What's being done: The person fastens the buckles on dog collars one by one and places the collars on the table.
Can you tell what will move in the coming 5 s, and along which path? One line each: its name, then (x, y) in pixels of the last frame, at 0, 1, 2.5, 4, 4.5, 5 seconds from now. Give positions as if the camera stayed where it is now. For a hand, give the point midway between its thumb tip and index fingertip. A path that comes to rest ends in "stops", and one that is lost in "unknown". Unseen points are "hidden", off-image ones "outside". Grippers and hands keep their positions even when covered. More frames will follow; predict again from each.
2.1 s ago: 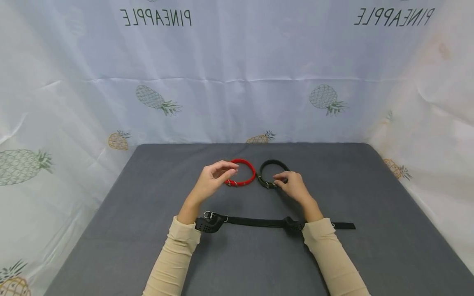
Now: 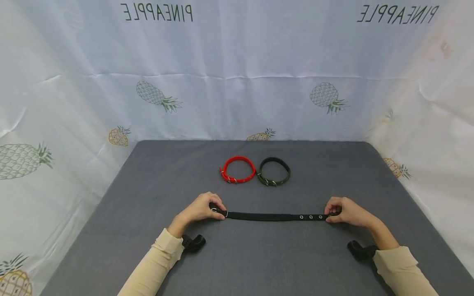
black dog collar: (274, 217) (268, 194) (264, 163) (253, 179) (256, 179) (257, 184)
left hand: (223, 218) (212, 197) (206, 165) (228, 164) (238, 167) (239, 167)
right hand: (328, 221) (322, 198) (320, 170) (280, 165) (272, 169) (266, 174)

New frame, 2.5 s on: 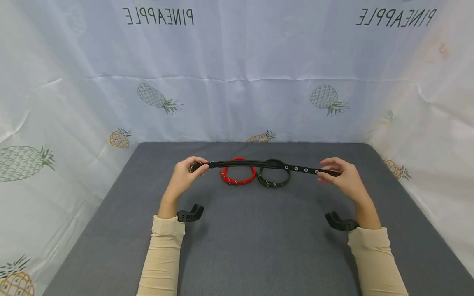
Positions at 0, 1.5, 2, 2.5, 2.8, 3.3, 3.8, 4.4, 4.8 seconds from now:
black dog collar: (264, 164) (254, 180) (257, 181) (258, 186) (259, 186) (264, 182) stops
left hand: (207, 167) (229, 165) (239, 168) (240, 169) (242, 168) (243, 172) (251, 177) (253, 182) (254, 184)
right hand: (320, 171) (281, 166) (273, 170) (267, 176) (265, 175) (267, 172) (265, 175) (265, 179) (262, 182)

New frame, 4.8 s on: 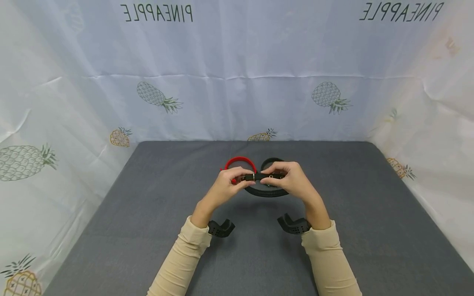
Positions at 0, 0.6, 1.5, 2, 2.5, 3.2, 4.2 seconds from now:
right hand: (261, 181) (255, 181) (258, 176) (257, 178) (255, 180) (256, 176) (251, 178)

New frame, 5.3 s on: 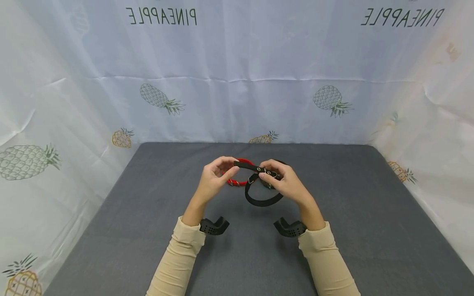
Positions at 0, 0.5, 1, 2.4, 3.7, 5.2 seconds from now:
black dog collar: (264, 187) (264, 186) (262, 185) (257, 185) (255, 186) (253, 184)
left hand: (237, 167) (238, 167) (251, 174) (253, 178) (255, 182) (253, 176)

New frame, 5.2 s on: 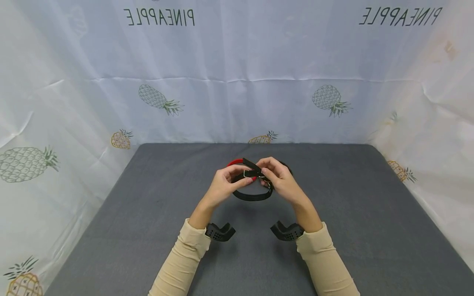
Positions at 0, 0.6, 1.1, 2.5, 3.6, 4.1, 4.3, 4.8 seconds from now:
right hand: (259, 169) (258, 170) (258, 173) (258, 182) (255, 180) (254, 185) (254, 184) (256, 178)

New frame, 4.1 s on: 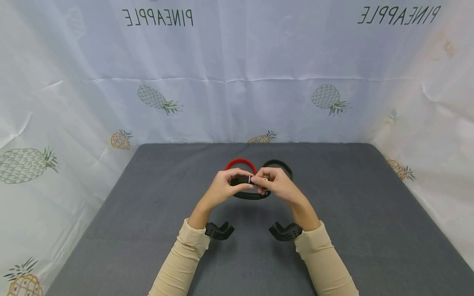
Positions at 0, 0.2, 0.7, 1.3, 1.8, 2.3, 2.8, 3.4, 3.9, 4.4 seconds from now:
black dog collar: (250, 187) (250, 187) (247, 184) (244, 181) (246, 181) (249, 179) (254, 178) (266, 172) (288, 168) (303, 169)
left hand: (253, 185) (253, 184) (248, 178) (243, 173) (242, 174) (242, 173) (240, 173) stops
right hand: (253, 185) (253, 184) (255, 178) (258, 177) (262, 178) (264, 176) (269, 174) (279, 169) (297, 171) (313, 175)

